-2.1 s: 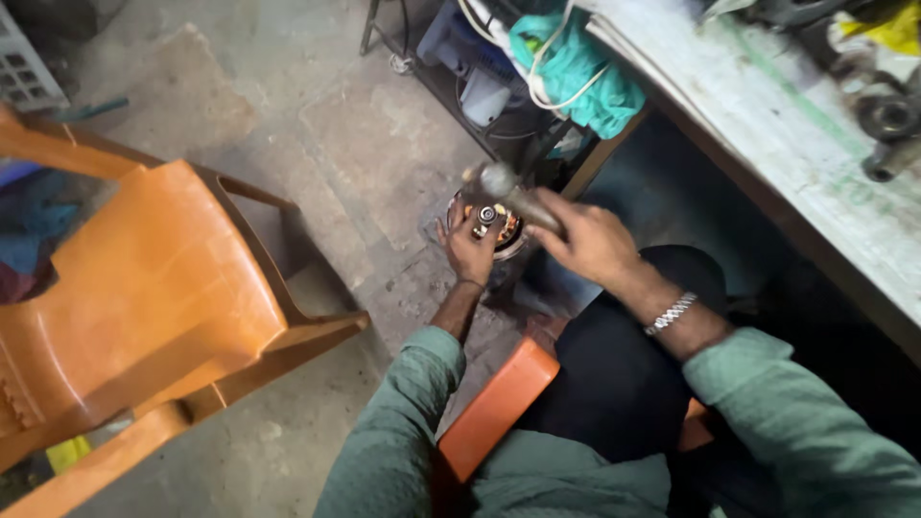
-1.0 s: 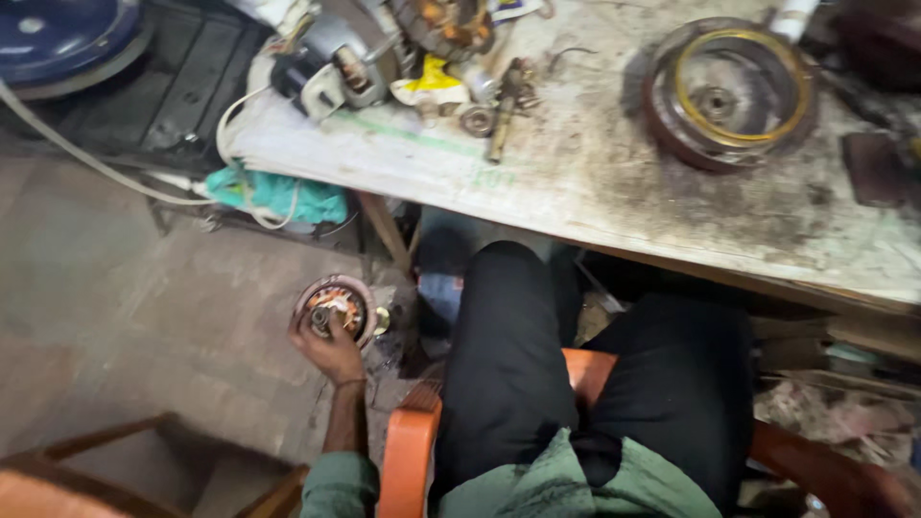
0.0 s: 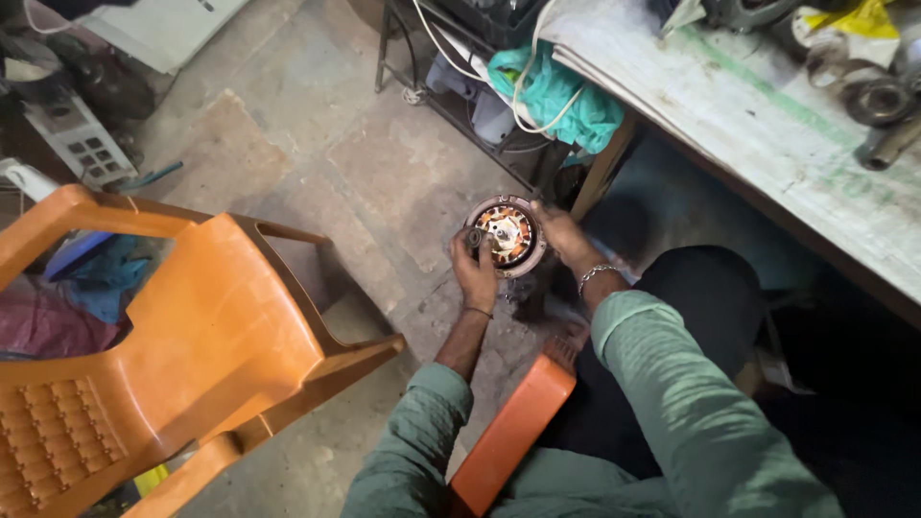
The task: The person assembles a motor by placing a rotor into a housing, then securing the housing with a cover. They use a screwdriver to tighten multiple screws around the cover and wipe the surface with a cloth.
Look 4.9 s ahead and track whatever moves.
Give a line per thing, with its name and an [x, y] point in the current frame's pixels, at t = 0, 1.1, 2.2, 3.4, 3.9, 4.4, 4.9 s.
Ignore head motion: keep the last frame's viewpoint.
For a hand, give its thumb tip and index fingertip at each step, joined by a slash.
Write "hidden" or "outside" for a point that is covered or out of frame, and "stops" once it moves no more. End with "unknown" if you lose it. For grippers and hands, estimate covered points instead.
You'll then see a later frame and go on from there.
maroon motor housing with copper windings and shaft: [505, 236] [547, 268] outside outside outside outside outside
small round steel bearing: [475, 237] [445, 233] hidden outside stops
left hand: [488, 222]/[470, 209] [451, 216]/[457, 209] outside outside outside outside outside
right hand: [508, 170]/[497, 191] [607, 211]/[576, 225] outside outside outside outside outside

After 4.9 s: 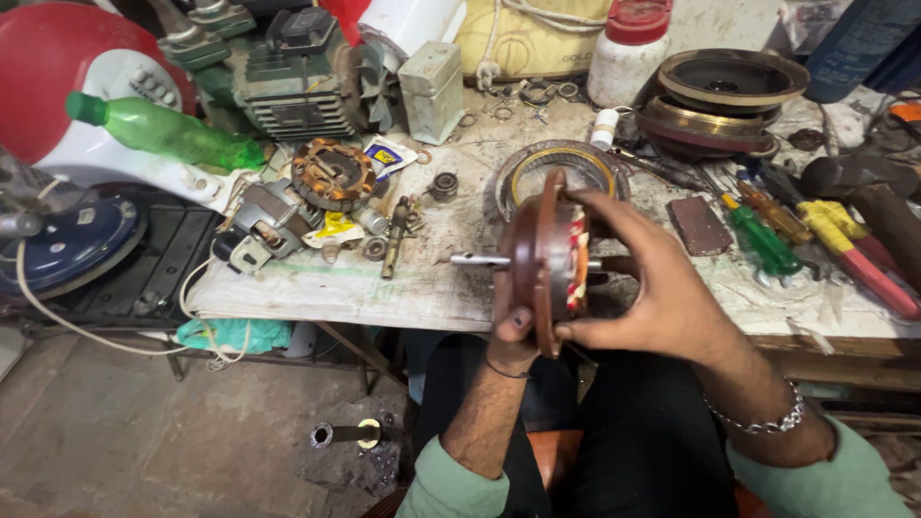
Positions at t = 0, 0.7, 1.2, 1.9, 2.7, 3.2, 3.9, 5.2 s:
maroon motor housing with copper windings and shaft: [550, 263] [468, 236] [536, 249] [493, 252] [480, 261] [501, 254] stops
maroon motor cover with yellow inner ring: [561, 180] [559, 195] [622, 212] [556, 212] [556, 212] [556, 212] [556, 212] [615, 219]
left hand: [533, 312]/[539, 193] [441, 303]/[443, 203] [511, 290]/[517, 197] [455, 297]/[502, 231] [438, 321]/[476, 256] [479, 298]/[499, 229] [484, 296]/[486, 202] [469, 296]/[495, 251]
right hand: [566, 331]/[581, 189] [583, 262]/[582, 216] [618, 268]/[641, 236] [460, 194]/[433, 188] [440, 185]/[435, 164] [562, 245]/[558, 218] [557, 271]/[559, 229] [673, 218]/[715, 245]

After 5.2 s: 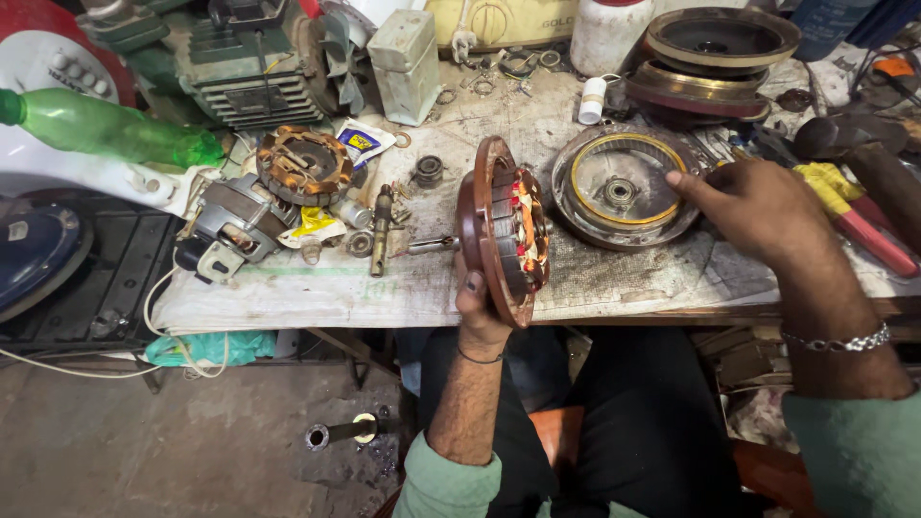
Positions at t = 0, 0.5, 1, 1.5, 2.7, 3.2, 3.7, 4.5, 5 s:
maroon motor housing with copper windings and shaft: [499, 233] [499, 230] [494, 230] [559, 215] [609, 213] [617, 215] [633, 211] [660, 214] [663, 212]
maroon motor cover with yellow inner ring: [623, 187] [615, 173] [768, 149] [715, 170] [722, 192] [717, 197] [747, 189] [772, 190] [783, 192]
left hand: [474, 279]/[495, 230] [474, 270]/[489, 215] [459, 280]/[488, 215] [569, 284]/[504, 161] [622, 277]/[556, 145] [638, 276]/[560, 151] [666, 271]/[573, 148] [703, 306]/[642, 129] [708, 300]/[650, 134]
right hand: [674, 182]/[715, 208] [656, 178]/[694, 149] [842, 174]/[755, 119] [727, 227]/[716, 165] [694, 299]/[679, 204] [701, 300]/[684, 211] [743, 283]/[693, 212] [759, 270]/[708, 211] [754, 254]/[689, 204]

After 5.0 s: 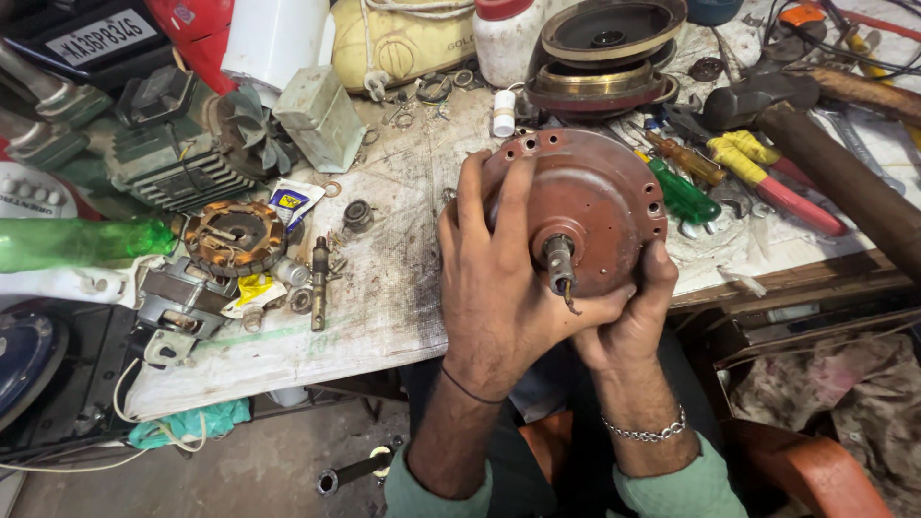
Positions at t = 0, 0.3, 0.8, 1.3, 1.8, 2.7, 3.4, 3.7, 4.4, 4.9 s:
ball-peen hammer with wooden handle: [856, 89] [856, 89] [856, 89] [856, 89] [853, 84] [673, 182] outside [745, 135] outside [847, 50]
maroon motor housing with copper windings and shaft: [568, 220] [557, 225] [554, 228] [498, 220] [464, 275] [496, 277] [484, 284] [474, 282] [457, 232] [505, 230]
maroon motor cover with yellow inner ring: [590, 219] [579, 223] [576, 225] [548, 213] [475, 231] [511, 232] [503, 244] [501, 248] [496, 220] [516, 237]
left hand: [625, 303]/[519, 155] [618, 315]/[502, 152] [607, 309]/[521, 156] [533, 279]/[456, 168] [446, 217]/[516, 169] [486, 203]/[566, 162] [474, 226]/[542, 185] [469, 228]/[531, 188] [459, 290]/[455, 182] [538, 284]/[474, 159]
right hand: [666, 246]/[608, 201] [652, 250]/[598, 205] [642, 253]/[591, 208] [630, 226]/[544, 171] [836, 105]/[879, 77] [736, 216]/[727, 146] [764, 226]/[755, 142] [763, 208]/[749, 165] outside [839, 123]/[847, 93]

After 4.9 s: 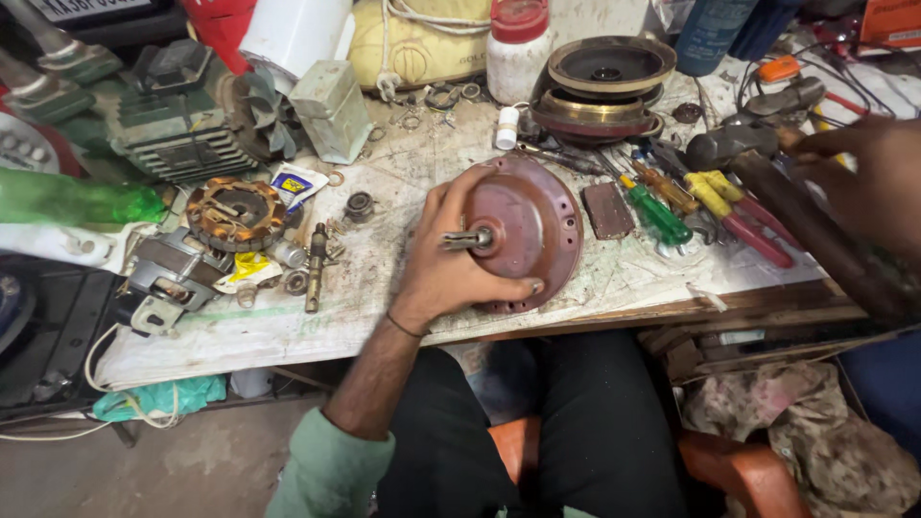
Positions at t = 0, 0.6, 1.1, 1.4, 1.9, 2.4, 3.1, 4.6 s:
ball-peen hammer with wooden handle: [806, 115] [746, 113] [746, 113] [746, 113] [746, 113] hidden hidden hidden
amber-handled screwdriver: [662, 186] [679, 172] [594, 237] [557, 273] [521, 274] [540, 190] [582, 179] [603, 243]
left hand: [531, 287]/[485, 167] [548, 284]/[517, 176] [558, 285]/[508, 180] [565, 283]/[510, 180] [541, 285]/[518, 180] [569, 276]/[509, 182] [575, 275]/[506, 181] [581, 264]/[499, 177]
right hand: [795, 175]/[803, 151] [687, 190]/[708, 172] [646, 258]/[639, 237] [594, 298]/[582, 263] [554, 308]/[526, 253] [532, 219]/[523, 182] [565, 205]/[575, 174] [593, 307]/[600, 212]

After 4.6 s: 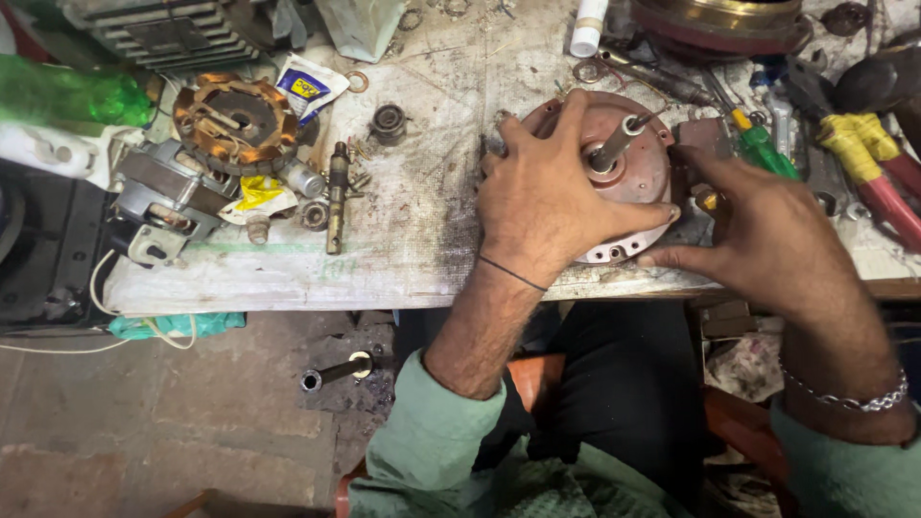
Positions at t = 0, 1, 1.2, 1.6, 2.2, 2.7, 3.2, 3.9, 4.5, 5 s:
amber-handled screwdriver: [707, 201] [700, 204] [698, 206] [706, 207] [765, 173] [766, 178] [776, 176] [787, 199] [800, 229] [727, 232]
left hand: [664, 221]/[575, 94] [669, 222]/[570, 89] [666, 220]/[564, 83] [539, 181]/[470, 105] [334, 176]/[320, 127] [338, 151]/[344, 101] [351, 155]/[342, 90] [629, 284]/[613, 221] [613, 269]/[613, 251] [609, 268]/[596, 232]
right hand: [658, 265]/[691, 150] [636, 272]/[686, 149] [634, 272]/[684, 148] [647, 269]/[693, 145] [734, 169]/[745, 158] [762, 188]/[756, 166] [766, 194]/[760, 162] [853, 204]/[845, 179] [766, 249]/[864, 196] [694, 245]/[775, 190]

